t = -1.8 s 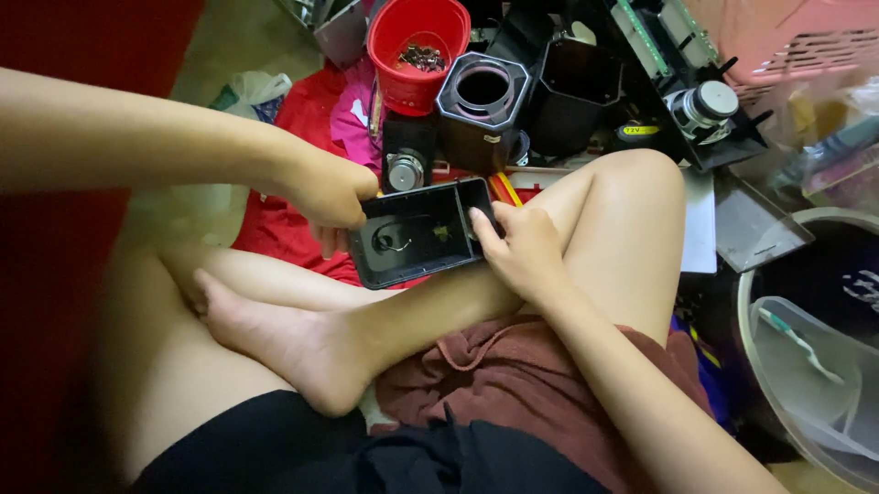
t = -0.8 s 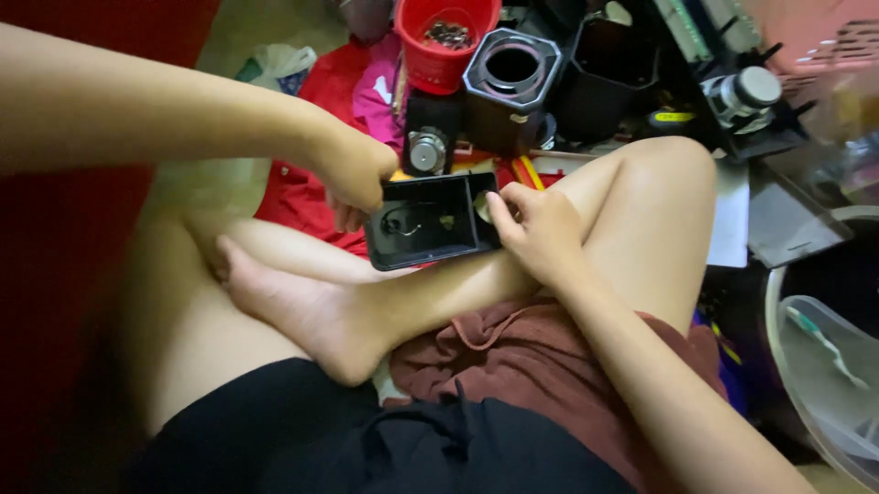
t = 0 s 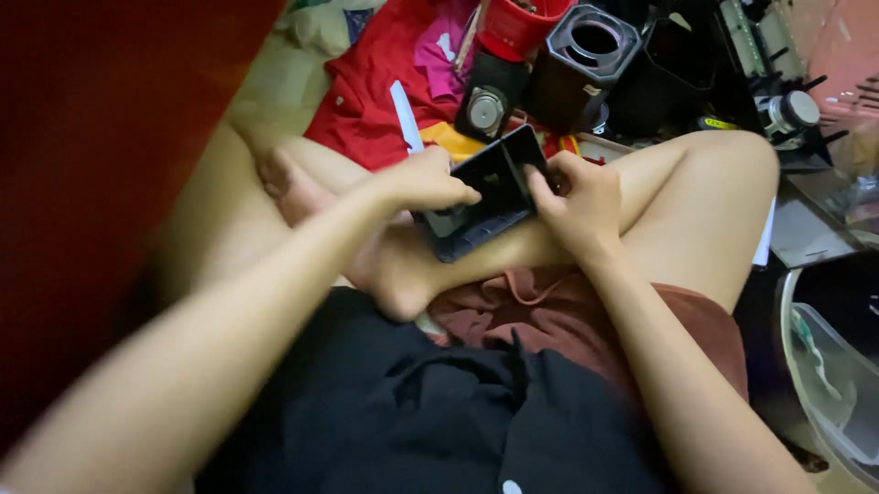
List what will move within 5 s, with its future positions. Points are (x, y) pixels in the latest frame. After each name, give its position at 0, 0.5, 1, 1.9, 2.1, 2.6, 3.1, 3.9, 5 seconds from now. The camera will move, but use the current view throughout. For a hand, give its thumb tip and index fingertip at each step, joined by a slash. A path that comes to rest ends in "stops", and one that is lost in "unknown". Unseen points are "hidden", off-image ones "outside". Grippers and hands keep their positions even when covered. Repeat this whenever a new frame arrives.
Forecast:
black plastic speaker housing: (481, 193) (509, 191) (515, 199) (455, 219) (454, 229) (454, 229) (453, 230) (463, 228) (465, 222)
left hand: (476, 209)/(452, 196) (422, 163)/(406, 159) (375, 177)/(348, 172) (404, 157)/(406, 174) (421, 166)/(414, 183) (416, 180)/(417, 204) (421, 188)/(422, 212) (442, 184)/(431, 202) (442, 188)/(426, 193)
right hand: (529, 177)/(543, 178) (563, 173)/(570, 187) (574, 183)/(574, 197) (503, 203)/(508, 216) (495, 209)/(501, 219) (497, 208)/(511, 223) (496, 205)/(512, 228) (499, 208)/(525, 216) (506, 210)/(520, 213)

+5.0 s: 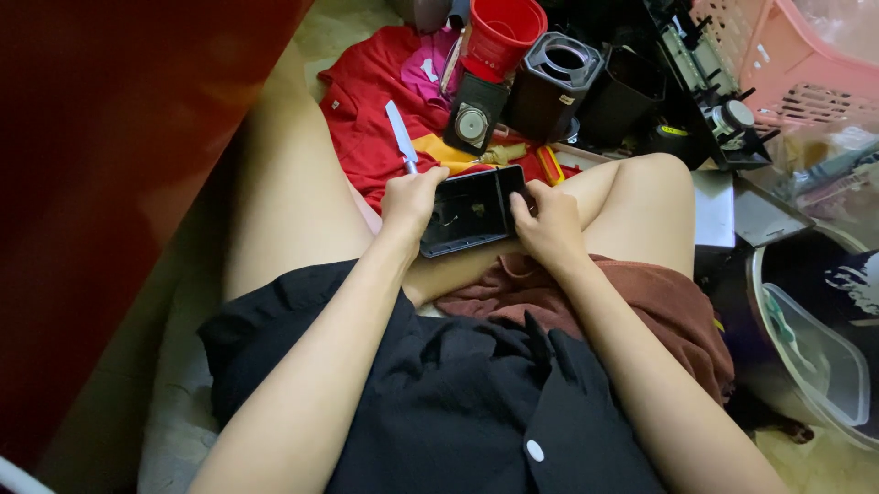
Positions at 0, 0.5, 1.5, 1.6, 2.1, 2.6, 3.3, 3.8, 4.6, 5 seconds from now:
black plastic speaker housing: (472, 210) (478, 212) (474, 174) (451, 142) (416, 121) (497, 234) (483, 246) (481, 258) (490, 250) (484, 247)
small yellowish sandpaper piece: hidden hidden hidden (468, 204) hidden hidden (477, 205) (486, 246) (493, 234) (494, 221)
left hand: (457, 171)/(437, 180) (466, 169)/(452, 175) (425, 143)/(423, 157) (399, 131)/(402, 144) (346, 98)/(375, 120) (471, 220)/(473, 191) (467, 226)/(470, 200) (469, 229)/(481, 207) (480, 230)/(486, 185) (440, 196)/(455, 157)
right hand: (511, 201)/(523, 205) (521, 208)/(522, 205) (616, 143)/(544, 158) (612, 143)/(542, 158) (462, 210)/(462, 191) (517, 155)/(519, 156) (480, 201)/(487, 195) (478, 237)/(482, 224) (485, 225)/(491, 212) (493, 216)/(499, 204)

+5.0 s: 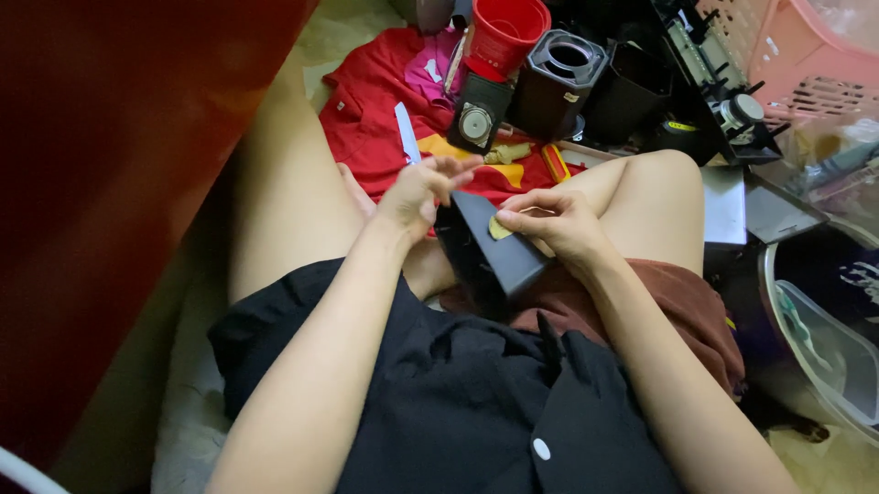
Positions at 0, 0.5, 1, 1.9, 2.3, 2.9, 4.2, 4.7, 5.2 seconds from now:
small yellowish sandpaper piece: (500, 226) (494, 222) (491, 244) (485, 233) (485, 217) (483, 217) (513, 296) (507, 294) (498, 279)
left hand: (446, 202)/(459, 163) (462, 181)/(464, 198) stops
right hand: (498, 222)/(505, 209) (494, 218)/(505, 212) (486, 234)/(493, 207) (481, 220)/(485, 218) (486, 210)/(489, 220) (486, 214)/(489, 224) (494, 280)/(480, 227) (494, 273)/(483, 233) (485, 259)/(480, 232)

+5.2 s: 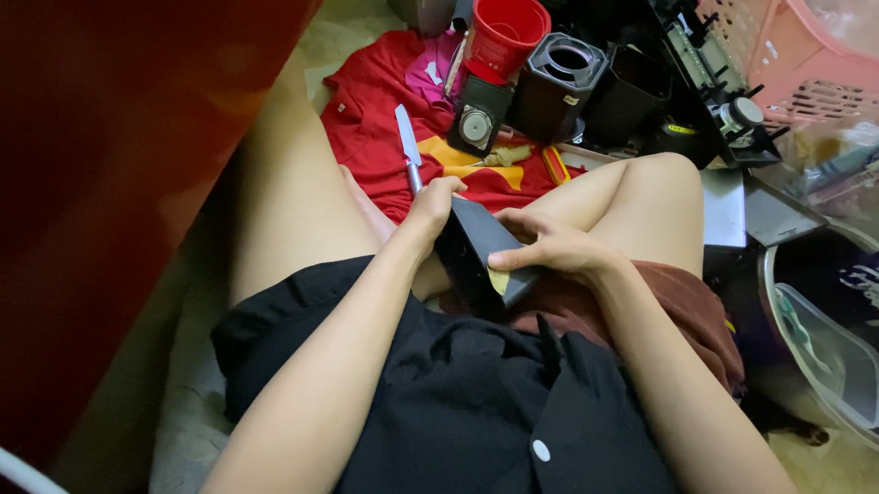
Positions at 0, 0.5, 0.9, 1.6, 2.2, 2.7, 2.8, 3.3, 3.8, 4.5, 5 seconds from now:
black plastic speaker housing: (485, 255) (485, 256) (485, 256) (502, 256) (498, 268) (489, 268) stops
small yellowish sandpaper piece: (499, 279) (494, 272) (495, 274) (491, 196) (477, 194) (481, 203) (482, 205) (471, 201) stops
left hand: (462, 184)/(466, 202) (463, 185)/(467, 203) (463, 185)/(467, 202) (460, 136)/(496, 173) (510, 210)/(496, 186) (503, 192)/(505, 191) (487, 175)/(495, 196) (488, 177)/(495, 205) (487, 196)/(483, 210) (479, 199)/(479, 214) (478, 197)/(479, 212)
right hand: (486, 259)/(480, 232) (484, 251)/(479, 227) (484, 254)/(480, 228) (492, 191)/(492, 202) (496, 196)/(484, 195) (492, 202)/(494, 198) (489, 200)/(490, 197) (477, 198)/(471, 205) (486, 199)/(474, 216) (474, 195)/(466, 218) (474, 196)/(474, 217)

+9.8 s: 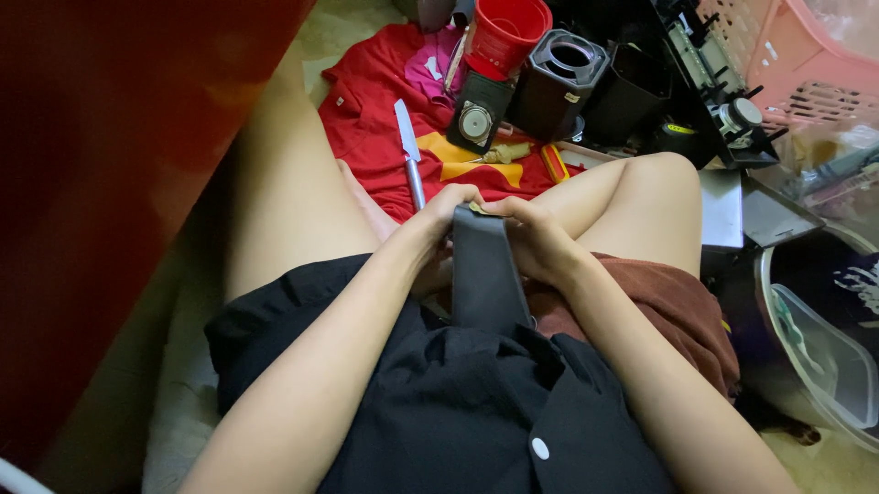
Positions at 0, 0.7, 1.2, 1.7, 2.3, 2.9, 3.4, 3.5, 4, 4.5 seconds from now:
small yellowish sandpaper piece: (477, 207) (475, 207) (474, 207) (473, 202) (479, 205) (472, 199) (479, 208) (490, 217) (504, 224) (482, 187)
left hand: (481, 202)/(477, 212) (480, 206)/(477, 218) (479, 203)/(478, 214) (481, 202)/(475, 215) (483, 202)/(481, 215) (484, 198)/(476, 213) (480, 199)/(478, 212) (478, 204)/(474, 213) (480, 203)/(480, 213) (444, 156)/(479, 189)
right hand: (487, 197)/(467, 217) (487, 199)/(464, 218) (489, 199)/(465, 220) (486, 195)/(464, 221) (489, 196)/(465, 218) (483, 194)/(465, 219) (486, 196)/(465, 218) (491, 201)/(466, 215) (506, 220)/(480, 216) (489, 194)/(479, 192)

